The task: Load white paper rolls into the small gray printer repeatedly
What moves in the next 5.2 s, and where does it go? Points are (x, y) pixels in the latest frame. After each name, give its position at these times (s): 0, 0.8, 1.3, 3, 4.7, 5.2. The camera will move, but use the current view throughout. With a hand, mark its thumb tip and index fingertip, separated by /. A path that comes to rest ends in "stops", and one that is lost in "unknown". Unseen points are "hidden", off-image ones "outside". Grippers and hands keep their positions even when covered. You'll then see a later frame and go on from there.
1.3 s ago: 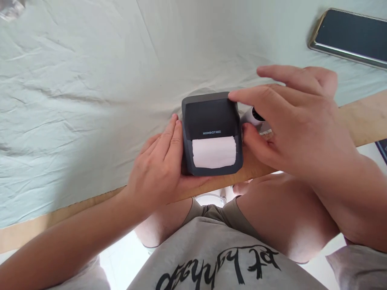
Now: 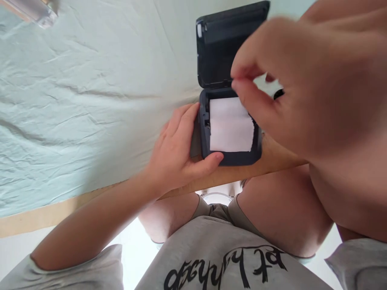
thick white paper roll with small core: (230, 121) (241, 113) (236, 117) (306, 172) (291, 190) (294, 207)
left hand: (222, 161)/(208, 104) (217, 148)/(212, 104) (213, 142)/(213, 103) (197, 143)/(208, 104) unknown

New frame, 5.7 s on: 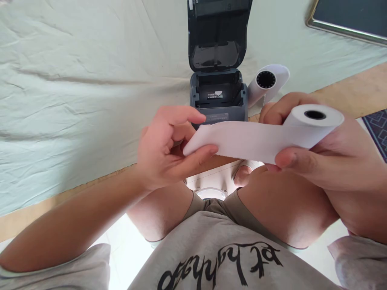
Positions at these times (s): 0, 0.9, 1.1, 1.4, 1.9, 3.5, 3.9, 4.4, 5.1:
thick white paper roll with small core: (305, 129) (268, 128) (268, 130) (279, 127) (283, 119) (320, 45) stops
left hand: (214, 147)/(207, 123) (218, 146)/(218, 123) (248, 159)/(234, 120) (210, 144)/(214, 137) (199, 136)/(209, 141) (202, 137)/(205, 148) (205, 136)/(204, 149) (204, 135)/(203, 120) (224, 151)/(212, 112)
right hand: (268, 162)/(263, 141) (266, 111)/(243, 100) (265, 119)/(240, 107) (282, 102)/(245, 101) (273, 120)/(252, 99) unknown

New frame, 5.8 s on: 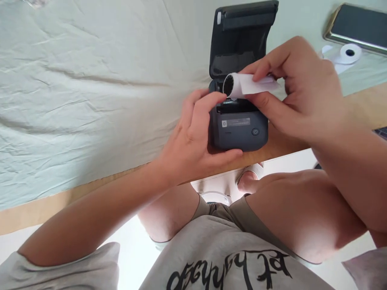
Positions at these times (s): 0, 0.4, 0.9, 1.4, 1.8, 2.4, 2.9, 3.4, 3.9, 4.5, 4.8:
thin white paper roll with wide black core: (247, 85) (257, 93) (260, 88) (245, 85) (239, 84) (233, 80) (237, 114) (237, 123) stops
left hand: (236, 152)/(228, 98) (225, 126)/(237, 76) (239, 110)/(266, 74) (227, 105)/(231, 53) (210, 92)/(216, 49) (198, 77)/(224, 48) (197, 56)/(215, 49) (227, 105)/(224, 75) (233, 94)/(222, 77) (235, 90)/(223, 80) (231, 92)/(225, 79)
right hand: (247, 94)/(245, 80) (255, 97)/(262, 91) (245, 97)/(261, 85) (243, 92)/(248, 92) (241, 88)/(249, 87) (235, 85)/(243, 83) (248, 123)/(257, 135) (251, 113)/(278, 117) (237, 104)/(291, 94) (235, 101)/(281, 96) (235, 106)/(281, 93)

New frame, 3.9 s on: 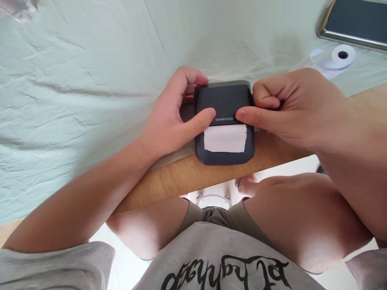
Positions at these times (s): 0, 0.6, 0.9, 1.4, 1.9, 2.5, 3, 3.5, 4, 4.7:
small gray label printer: (224, 122) (224, 119) (224, 121) (225, 120) (225, 120) (232, 121) (237, 119) (239, 111) (236, 107) (234, 97)
left hand: (219, 107)/(209, 87) (219, 105)/(212, 88) (216, 105)/(213, 88) (197, 129)/(217, 75) (198, 135)/(219, 81) (207, 141)/(218, 75) (204, 116)/(193, 113) (228, 167)/(196, 124) (235, 149)/(212, 98) (226, 147)/(210, 85)
right hand: (226, 115)/(282, 107) (225, 112)/(272, 107) (225, 115)/(272, 104) (226, 105)/(231, 90) (226, 99)/(234, 106) (229, 102)/(229, 97) (238, 90)/(240, 89) (241, 89)/(241, 86) (246, 85)/(242, 88) (243, 91)/(239, 92)

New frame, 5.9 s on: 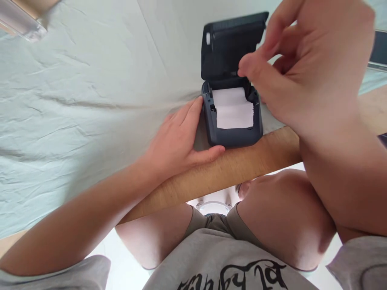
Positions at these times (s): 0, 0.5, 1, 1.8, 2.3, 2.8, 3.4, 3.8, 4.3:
thick white paper roll with small core: (310, 84) (310, 84) (310, 84) (310, 84) (283, 97) (280, 95) (271, 96) (270, 94) (282, 73)
thin white paper roll with wide black core: (232, 106) (231, 102) outside (386, 37) (365, 57) stops
right hand: (237, 69)/(240, 62) (234, 99)/(222, 86) (385, 7)/(374, 24) (302, 98)/(300, 61) (267, 108)/(269, 91) (255, 110)/(258, 91) (255, 112)/(255, 80) (260, 110)/(252, 82) (261, 99)/(272, 63)

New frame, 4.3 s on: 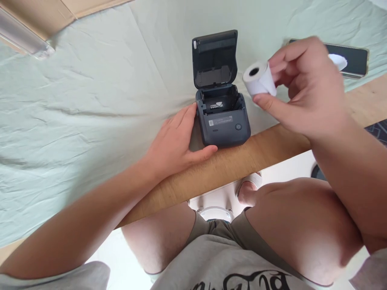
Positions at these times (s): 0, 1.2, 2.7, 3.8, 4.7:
thick white paper roll with small core: (260, 81) (222, 111) (225, 122) stops
left hand: (213, 147)/(202, 105) (215, 148)/(217, 122) (212, 150)/(212, 106) (217, 156)/(203, 107) (218, 155)/(203, 106)
right hand: (247, 103)/(254, 73) (231, 98)/(228, 104) (221, 100)/(218, 86) (226, 106)/(223, 85) (239, 80)/(232, 88)

